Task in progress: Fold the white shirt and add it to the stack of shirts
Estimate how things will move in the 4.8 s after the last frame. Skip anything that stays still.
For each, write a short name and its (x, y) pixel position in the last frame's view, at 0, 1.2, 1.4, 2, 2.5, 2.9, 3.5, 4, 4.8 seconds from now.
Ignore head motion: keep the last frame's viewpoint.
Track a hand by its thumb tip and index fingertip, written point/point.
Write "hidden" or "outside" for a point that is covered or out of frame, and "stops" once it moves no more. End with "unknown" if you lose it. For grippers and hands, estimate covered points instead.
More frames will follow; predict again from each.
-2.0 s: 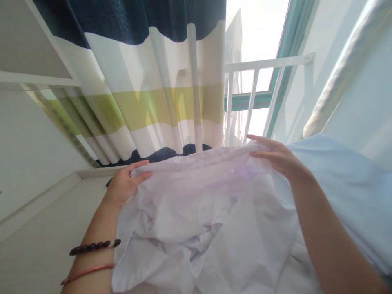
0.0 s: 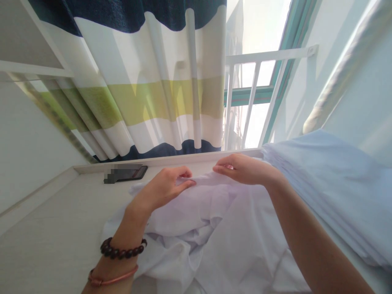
white shirt: (205, 230) (206, 208) (204, 208) (214, 215) (213, 218) (213, 223) (216, 239) (204, 229) (209, 227)
left hand: (195, 181)/(191, 183) (157, 144)/(160, 139) (187, 169)/(188, 161) (181, 201)/(177, 186) (171, 259)/(181, 263) unknown
right hand: (213, 170)/(216, 178) (233, 133)/(228, 132) (209, 172)/(212, 157) (244, 221)/(244, 181) (245, 226)/(242, 224) (259, 217)/(253, 212) (260, 259)/(260, 257) (227, 191)/(226, 178) (240, 185)/(239, 175)

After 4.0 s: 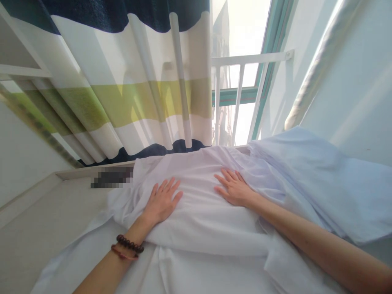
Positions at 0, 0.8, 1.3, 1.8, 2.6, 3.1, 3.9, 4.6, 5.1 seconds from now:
white shirt: (196, 225) (201, 222) (204, 210) (201, 217) (195, 222) (189, 221) (199, 219) (195, 200) (196, 203)
left hand: (182, 193)/(180, 182) (176, 191)/(175, 180) (220, 281)/(223, 263) outside (181, 204)/(182, 194) (174, 193)/(173, 182) (175, 196)/(174, 190) (172, 165)/(174, 158) (172, 168)/(174, 158)
right hand: (216, 187)/(216, 175) (228, 181)/(228, 171) (230, 184)/(229, 173) (230, 175)/(230, 169) (206, 192)/(216, 187) (206, 177)/(207, 169) (209, 183)/(214, 177) (214, 157)/(213, 153) (213, 155)/(213, 150)

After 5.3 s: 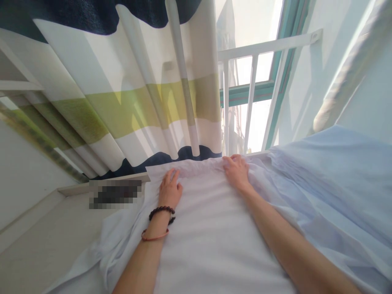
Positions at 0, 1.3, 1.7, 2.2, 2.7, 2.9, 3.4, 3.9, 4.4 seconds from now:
white shirt: (205, 229) (206, 234) (207, 235) (208, 236) (206, 225) (204, 220) (207, 240) (208, 234) (205, 227)
left hand: (177, 183)/(178, 170) (167, 182)/(161, 180) (158, 174)/(153, 179) (153, 187)/(153, 183) (152, 160)/(152, 159) (153, 152)/(154, 149) (193, 219)/(190, 199) (192, 189)/(184, 174) (192, 174)/(186, 164)
right hand: (226, 162)/(223, 156) (242, 146)/(242, 141) (239, 170)/(244, 169) (240, 149)/(247, 149) (238, 139)/(235, 139) (229, 140)/(228, 140) (214, 194)/(218, 180) (214, 175)/(218, 160) (216, 157)/(217, 161)

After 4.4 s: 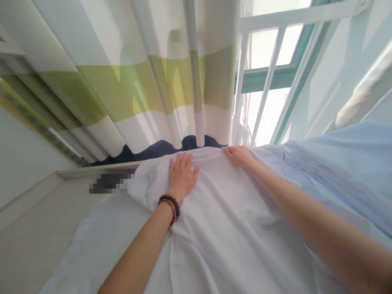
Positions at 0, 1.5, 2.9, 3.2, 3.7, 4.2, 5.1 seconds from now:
white shirt: (208, 222) (206, 267) outside outside outside outside (242, 291)
left hand: (197, 166)/(190, 155) (63, 289)/outside (196, 274)/(197, 255) outside/(195, 256) outside/(178, 273) outside/(209, 290) unknown
right hand: (223, 149)/(223, 154) (229, 202)/(227, 187) (331, 260)/(299, 245) (346, 229)/(314, 233) (226, 267)/(227, 252) (251, 281)/(267, 285) outside

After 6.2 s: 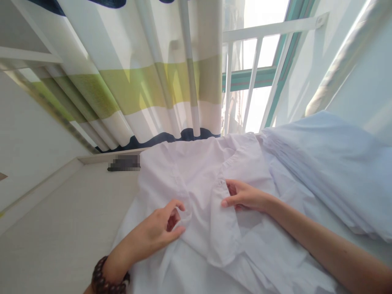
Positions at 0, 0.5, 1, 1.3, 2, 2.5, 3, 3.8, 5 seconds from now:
left hand: (186, 230)/(185, 214) (189, 218)/(179, 219) (176, 206)/(181, 199) (200, 240)/(196, 217) (191, 209)/(188, 213) (190, 211)/(184, 214) (198, 213)/(188, 208) (191, 206)/(194, 208) (200, 218)/(203, 216)
right hand: (220, 205)/(217, 196) (219, 198)/(215, 198) (220, 205)/(213, 205) (221, 210)/(218, 207) (225, 217)/(231, 220) (218, 193)/(228, 204) (222, 210)/(210, 202) (207, 215)/(210, 216) (207, 218)/(211, 217)

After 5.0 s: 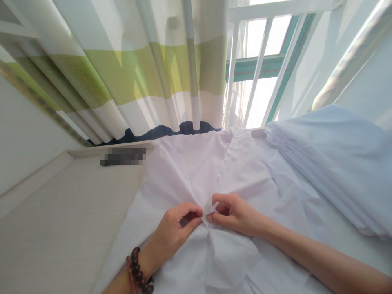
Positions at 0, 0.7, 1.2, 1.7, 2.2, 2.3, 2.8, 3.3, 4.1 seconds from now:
left hand: (201, 218)/(204, 216) (199, 220)/(206, 223) (199, 220)/(205, 224) (198, 219)/(205, 221) (200, 218)/(206, 217) (200, 218)/(205, 218) (201, 218)/(204, 219) (203, 222)/(207, 222) (202, 224)/(209, 222)
right hand: (208, 219)/(213, 217) (207, 219)/(211, 218) (209, 228)/(217, 225) (211, 226)/(217, 229) (209, 222)/(218, 228) (209, 220)/(217, 228) (208, 217)/(209, 219) (211, 217)/(214, 225) (214, 223)/(215, 228)

